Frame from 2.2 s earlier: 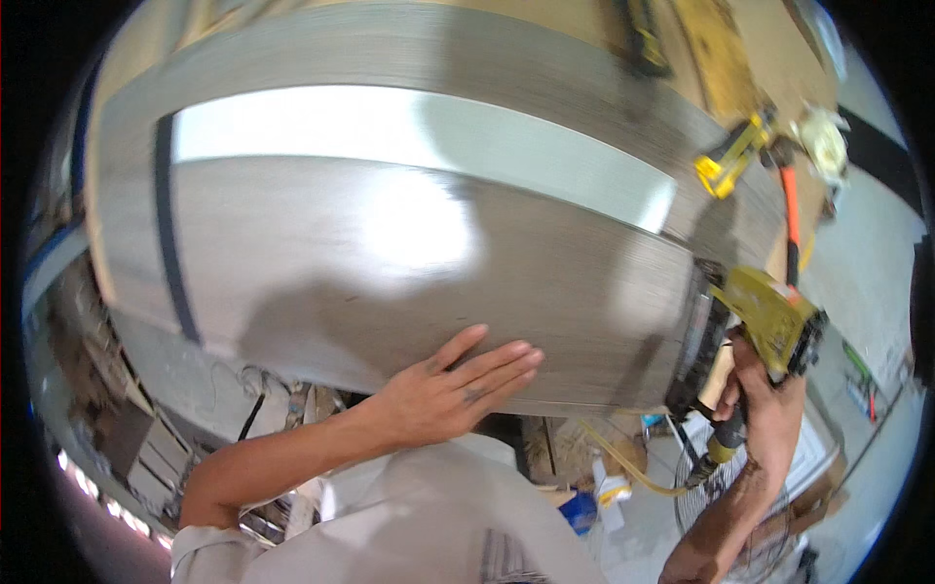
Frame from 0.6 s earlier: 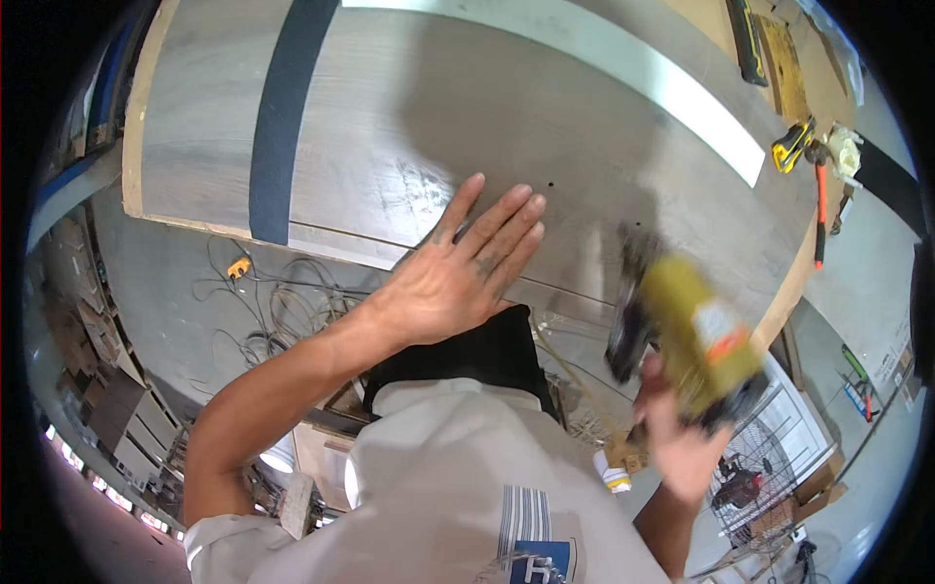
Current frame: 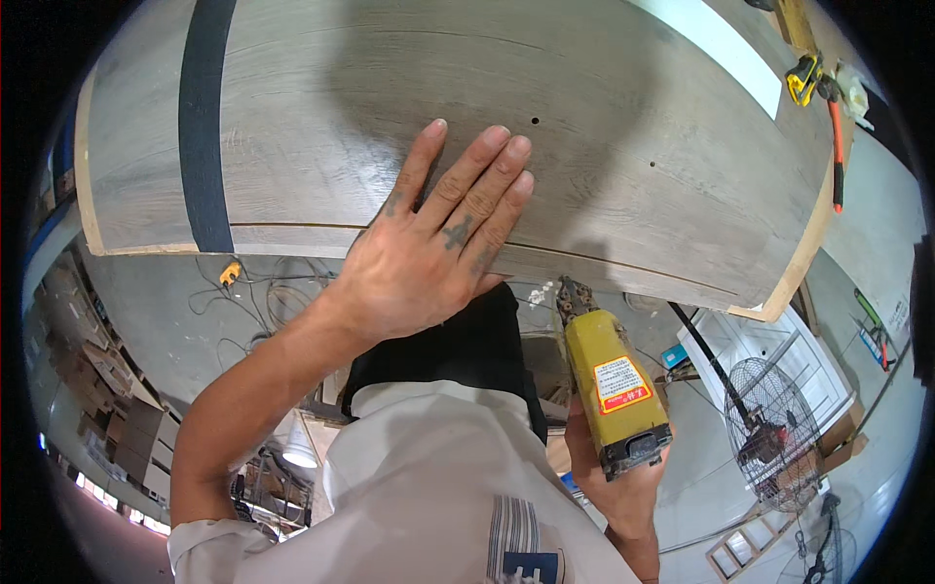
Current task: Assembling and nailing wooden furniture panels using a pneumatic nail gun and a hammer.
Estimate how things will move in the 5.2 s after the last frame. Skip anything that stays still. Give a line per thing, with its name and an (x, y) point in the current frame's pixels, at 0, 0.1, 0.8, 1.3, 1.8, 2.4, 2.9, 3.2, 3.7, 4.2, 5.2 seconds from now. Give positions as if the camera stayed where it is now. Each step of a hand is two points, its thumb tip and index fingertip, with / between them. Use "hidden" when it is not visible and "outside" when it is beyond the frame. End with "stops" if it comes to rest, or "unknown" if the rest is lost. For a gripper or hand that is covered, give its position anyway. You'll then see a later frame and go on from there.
yellow pneumatic nail gun: (611, 377) (614, 376) (611, 293) (325, 286) (331, 285) (323, 300) (273, 233) (306, 194) (304, 187) (262, 221) hidden
left hand: (479, 287)/(528, 183) (485, 286)/(527, 185) (281, 313)/(261, 257) (332, 330)/(284, 264) (331, 347)/(299, 272) (312, 355)/(300, 273) unknown
right hand: (562, 428)/(607, 368) (562, 429)/(608, 368) (573, 382)/(611, 342) (333, 386)/(352, 281) (350, 381)/(346, 271) (349, 400)/(331, 274) (310, 318)/(302, 280) (362, 347)/(340, 247) (356, 324)/(335, 252) (293, 319)/(286, 273) unknown

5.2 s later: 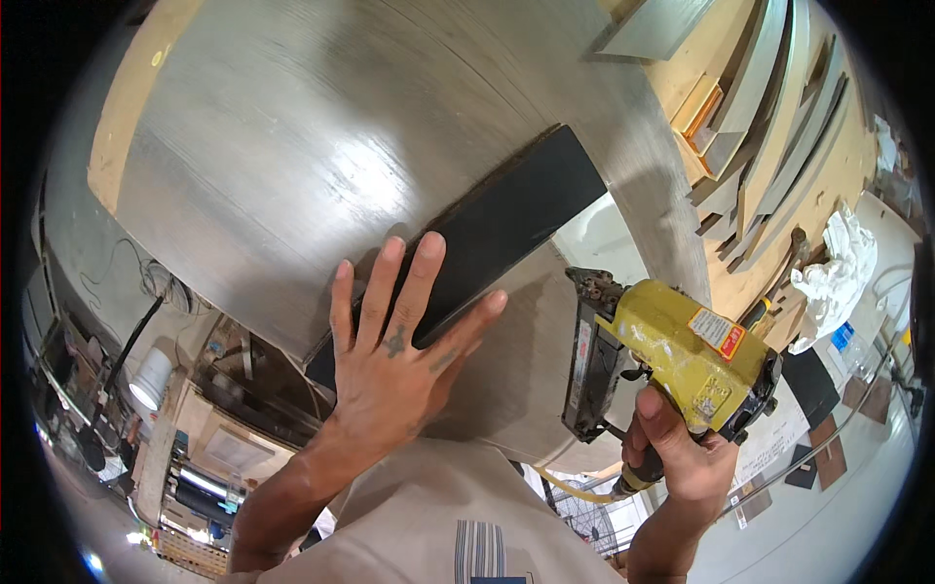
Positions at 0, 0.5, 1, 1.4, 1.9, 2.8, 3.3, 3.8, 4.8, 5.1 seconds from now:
yellow pneumatic nail gun: (675, 353) (656, 353) (639, 365) (625, 364) (636, 460) (627, 453) (577, 530) (663, 441) stops
gray wood-grain cabinet door panel: (533, 372) (533, 372) (533, 372) (533, 372) (533, 372) (533, 372) (533, 372) (533, 372) (567, 419) (616, 558)
left hand: (458, 341)/(495, 300) (461, 343)/(488, 299) (468, 346)/(485, 300) (464, 336)/(481, 283) (551, 391)/(599, 360) (557, 392)/(602, 371) (578, 372)/(622, 367) (473, 402)/(492, 375) (535, 319)/(475, 272) (547, 578)/(492, 512)
right hand: (637, 401)/(651, 374) (612, 413)/(635, 380) (590, 427)/(617, 395) (598, 434)/(615, 415) (609, 470)/(613, 465) (598, 468)/(600, 466) (568, 530)/(565, 528) (652, 445)/(667, 450) (624, 429)/(629, 427) (650, 531)/(651, 507)

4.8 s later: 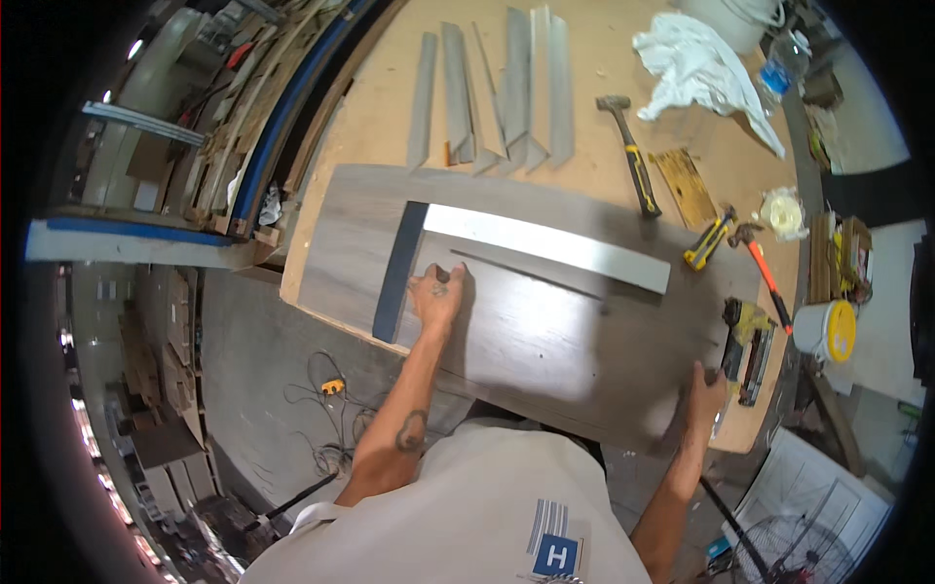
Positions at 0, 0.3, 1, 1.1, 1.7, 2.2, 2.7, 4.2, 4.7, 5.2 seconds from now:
gray wood-grain cabinet door panel: (558, 339) (560, 350) (554, 347) (561, 345) (562, 345) (561, 348) (497, 289) (683, 497) (697, 518) (691, 500)
left hand: (460, 268)/(435, 269) (382, 273)/(382, 276) (449, 274)/(430, 261) (454, 250)/(434, 238) (456, 286)/(432, 272) (440, 276)/(416, 270) (345, 136)/(297, 52) unknown
right hand: (700, 364)/(722, 369) (784, 431)/(774, 408) (688, 364)/(711, 356) (696, 336)/(716, 332) (683, 377)/(709, 375) (676, 367)/(700, 367) (692, 345)/(695, 340) unknown

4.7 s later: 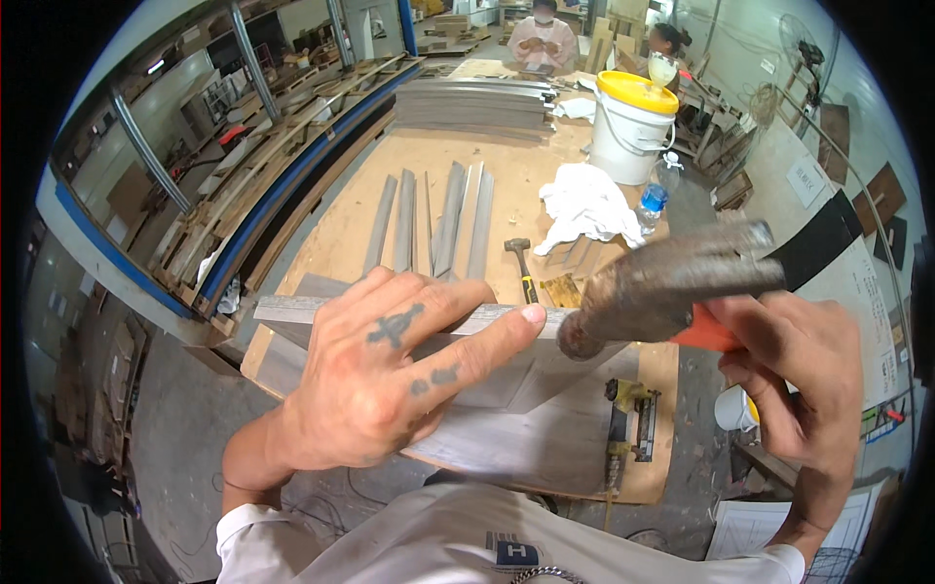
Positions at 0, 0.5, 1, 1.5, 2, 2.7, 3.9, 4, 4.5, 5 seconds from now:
gray wood-grain cabinet door panel: (489, 387) (487, 383) (519, 363) (441, 356) (436, 352) (426, 354) (363, 323) (358, 323) (353, 321) (443, 348)
orange-handled claw hammer: (709, 321) (706, 307) (745, 326) (614, 396) (621, 412) (632, 415) (407, 232) (307, 227) (286, 214) (408, 185)
left hand: (451, 363)/(534, 318) (469, 357)/(527, 309) (492, 347)/(582, 301) (295, 325)/(262, 301) (337, 352)/(296, 321) (316, 341)/(284, 290) (343, 331)/(314, 269) (339, 331)/(314, 275) (339, 328)/(321, 273) (394, 379)/(378, 317)
right hand: (743, 381)/(731, 307) (748, 342)/(729, 268) (720, 335)/(720, 306) (581, 358)/(581, 302) (601, 353)/(629, 315) (612, 353)/(653, 323) (465, 287)/(538, 180) (383, 286)/(375, 167) (349, 256)/(343, 166) (459, 226)/(520, 102)

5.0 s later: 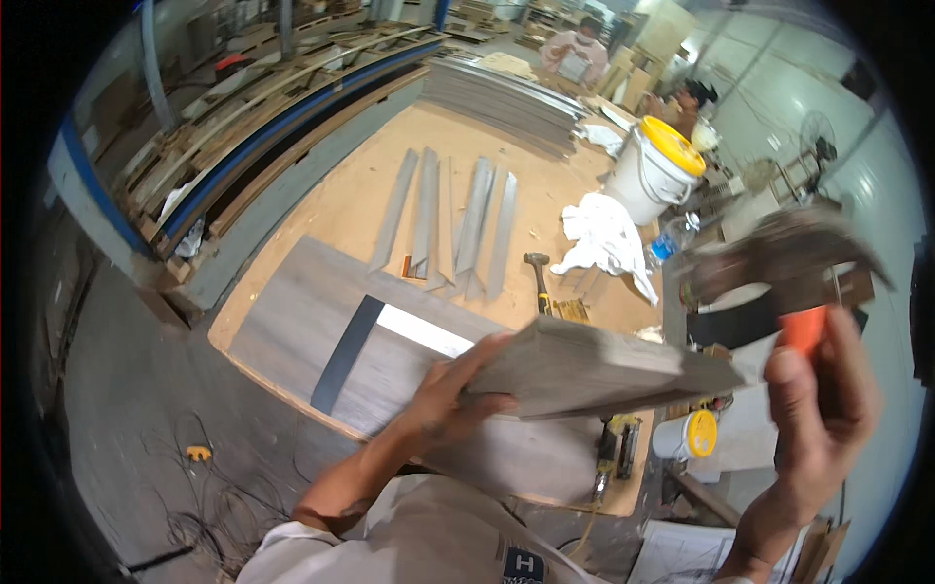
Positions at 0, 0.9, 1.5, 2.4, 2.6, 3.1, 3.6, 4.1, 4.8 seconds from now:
gray wood-grain cabinet door panel: (584, 380) (562, 450) (550, 448) (546, 442) (536, 443) (499, 462) (472, 445) (477, 434) (468, 438)
orange-handled claw hammer: (801, 324) (725, 494) (673, 460) (665, 456) (663, 453) (645, 457) (648, 461) (644, 448) (622, 453)
left hand: (512, 402)/(505, 332) (548, 446)/(595, 436) (567, 452)/(620, 440) (581, 448)/(623, 434) (582, 449)/(625, 433) (403, 413)/(341, 402) (330, 413)/(328, 404) (363, 438)/(350, 430) (379, 429)/(360, 423)
right hand: (794, 350)/(821, 285) (717, 496)/(727, 483) (667, 466)/(675, 451) (661, 465)/(668, 450) (658, 459)/(666, 446) (646, 434)/(640, 429) (656, 432)/(647, 430) (650, 421)/(648, 419) (616, 437)/(620, 441)

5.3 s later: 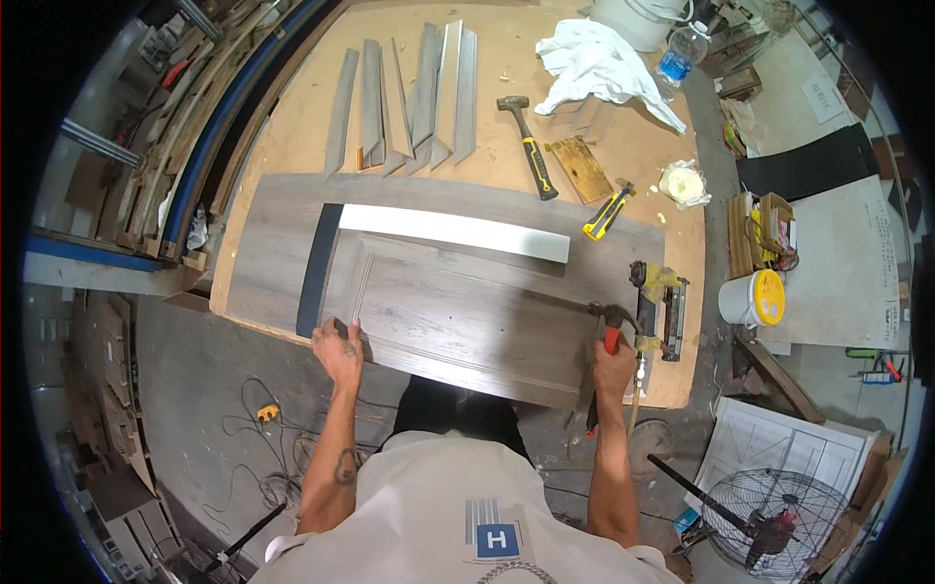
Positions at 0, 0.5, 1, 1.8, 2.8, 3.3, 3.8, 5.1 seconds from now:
gray wood-grain cabinet door panel: (475, 318) (452, 302) (404, 295) (442, 304) (441, 298) (428, 294) stops
orange-handled claw hammer: (611, 346) (586, 162) (495, 308) (459, 377) (454, 376) (465, 378) (466, 378) (421, 314)
yellowish wooden block: (580, 169) (572, 154) (457, 270) (399, 317) (399, 317) (399, 317) (399, 317) (385, 312)
left hand: (355, 322)/(331, 317) (355, 326)/(338, 323) (345, 357)/(334, 338) (368, 323)/(340, 303) (359, 327)/(338, 304) (358, 361)/(344, 343) (362, 355)/(346, 341) (355, 347)/(334, 323)
right hand: (604, 336)/(610, 333) (573, 179)/(595, 168) (477, 298)/(496, 262) (463, 357)/(457, 360) (460, 351)/(453, 360) (466, 353)/(461, 362) (470, 352)/(464, 361) (412, 329)/(419, 298)

